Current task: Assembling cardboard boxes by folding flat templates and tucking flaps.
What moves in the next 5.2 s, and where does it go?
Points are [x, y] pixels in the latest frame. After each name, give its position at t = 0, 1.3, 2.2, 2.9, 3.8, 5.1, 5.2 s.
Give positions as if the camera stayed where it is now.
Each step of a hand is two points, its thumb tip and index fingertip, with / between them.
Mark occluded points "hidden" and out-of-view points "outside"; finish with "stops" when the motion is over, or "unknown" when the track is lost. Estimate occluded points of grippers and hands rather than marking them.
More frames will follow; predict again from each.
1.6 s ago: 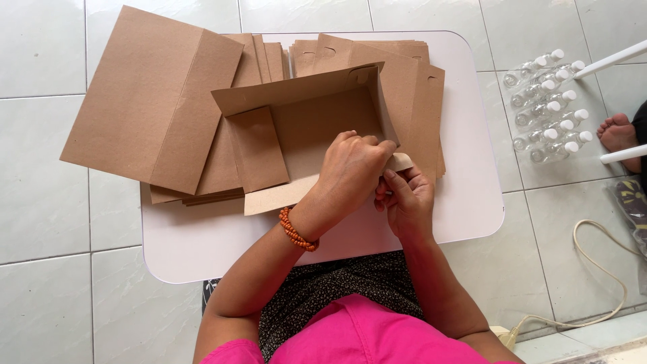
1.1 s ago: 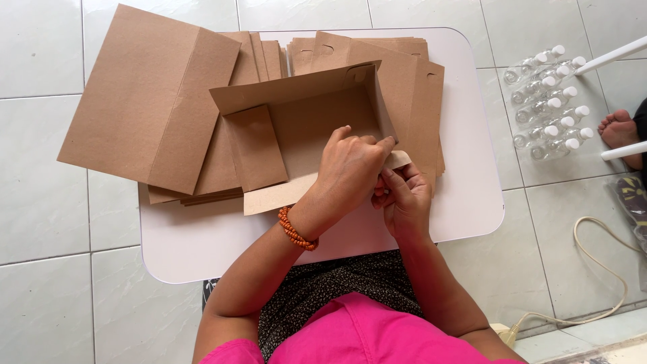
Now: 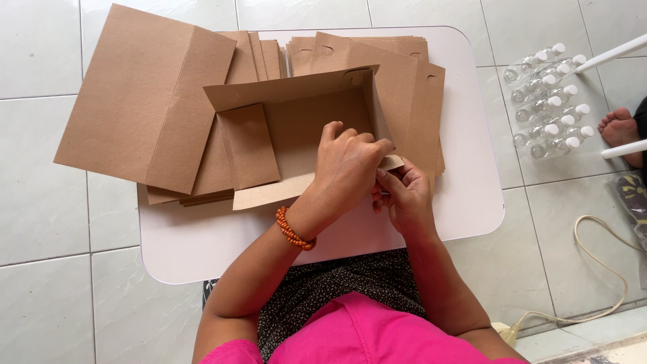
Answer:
open brown cardboard box: [301, 136] [304, 142] [310, 130] [361, 123] [355, 126] [348, 101] [345, 98]
left hand: [379, 167]/[385, 157] [381, 168]/[385, 169] [370, 157]/[373, 156] [337, 196]/[326, 195] [339, 155]/[335, 154] [351, 174]/[356, 164] [351, 174]/[358, 160]
right hand: [378, 170]/[379, 170] [403, 156]/[406, 160] [406, 153]/[411, 141] [448, 125]/[445, 124] [373, 176]/[377, 203] [375, 170]/[379, 184] [372, 170]/[374, 181]

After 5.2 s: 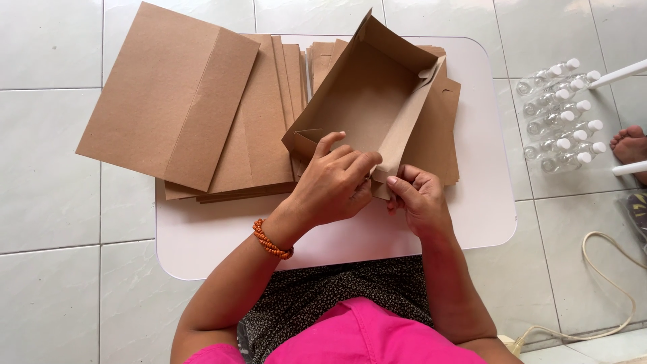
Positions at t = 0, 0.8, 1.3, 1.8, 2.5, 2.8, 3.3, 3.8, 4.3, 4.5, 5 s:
open brown cardboard box: [365, 105] [369, 105] [370, 108] [369, 108] [373, 105] [362, 118] [359, 117] [347, 106] [359, 106] stops
left hand: [368, 180]/[376, 166] [373, 177]/[382, 163] [376, 181]/[381, 171] [380, 182]/[381, 175] [376, 188]/[387, 171] [342, 177]/[357, 155] [324, 172]/[350, 165] [362, 170]/[362, 177] [386, 174]/[376, 182] [387, 176]/[379, 185] [390, 174]/[385, 178]
right hand: [387, 177]/[388, 188] [397, 175]/[389, 177] [395, 173]/[390, 182] [396, 173]/[391, 183] [394, 166]/[407, 185] [425, 159]/[435, 169] [415, 157]/[421, 154] [405, 132]/[422, 128] [395, 176]/[388, 155] [397, 179]/[385, 161] [395, 178]/[384, 164]

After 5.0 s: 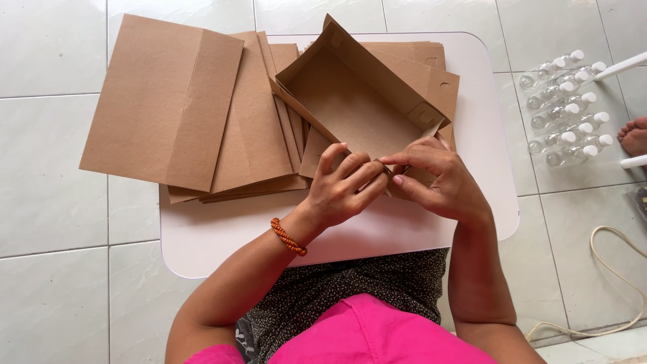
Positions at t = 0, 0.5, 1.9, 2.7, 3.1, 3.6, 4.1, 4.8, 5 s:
open brown cardboard box: [360, 103] [359, 104] [355, 102] [355, 100] [356, 98] [359, 109] [373, 103] [363, 109] [362, 109]
left hand: [388, 171]/[383, 175] [383, 171]/[379, 181] [376, 169]/[366, 182] [375, 163]/[367, 171] [373, 162]/[365, 167] [357, 153]/[349, 157] [365, 193]/[337, 165] [344, 182]/[322, 190] [343, 186]/[319, 188]
right hand: [393, 175]/[383, 161] [387, 180]/[380, 172] [382, 175]/[378, 177] [369, 163]/[379, 181] [373, 167]/[384, 178] [407, 178]/[395, 157] [407, 168]/[406, 145] [403, 174]/[410, 175] [391, 178]/[410, 180]

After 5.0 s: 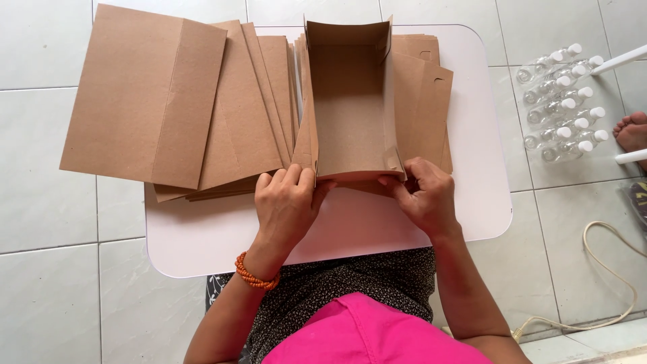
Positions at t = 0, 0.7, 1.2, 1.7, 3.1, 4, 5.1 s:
open brown cardboard box: [351, 104] [348, 105] [391, 137] [397, 136] [350, 106] [345, 110] [346, 111]
left hand: [333, 184]/[308, 186] [325, 184]/[312, 193] [329, 200]/[319, 188] [348, 206]/[339, 192] [355, 187]/[357, 183] [389, 181]/[395, 177] [337, 192]/[320, 200]
right hand: [382, 175]/[401, 177] [385, 174]/[406, 185] [500, 121]/[515, 95] [389, 194]/[388, 168] [419, 159]/[412, 153] [404, 165]/[402, 173] [398, 174]/[410, 189]

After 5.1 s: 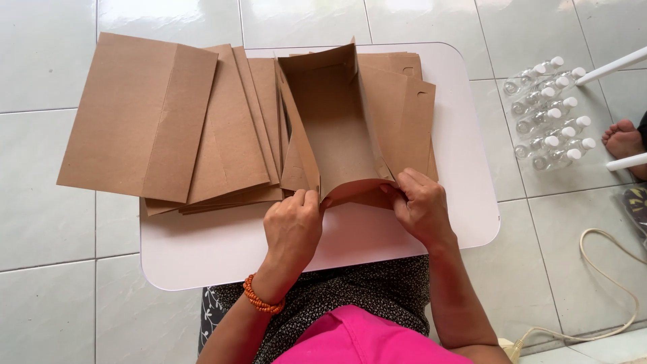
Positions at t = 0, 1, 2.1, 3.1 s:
open brown cardboard box: [334, 125] [338, 126] [349, 152] [354, 167]
left hand: [327, 203]/[311, 211] [337, 213]/[300, 187] [312, 204]/[302, 190] [277, 177]/[268, 190]
right hand: [386, 184]/[398, 198] [389, 190]/[405, 164] [433, 142]/[446, 102] [430, 141]/[426, 145]

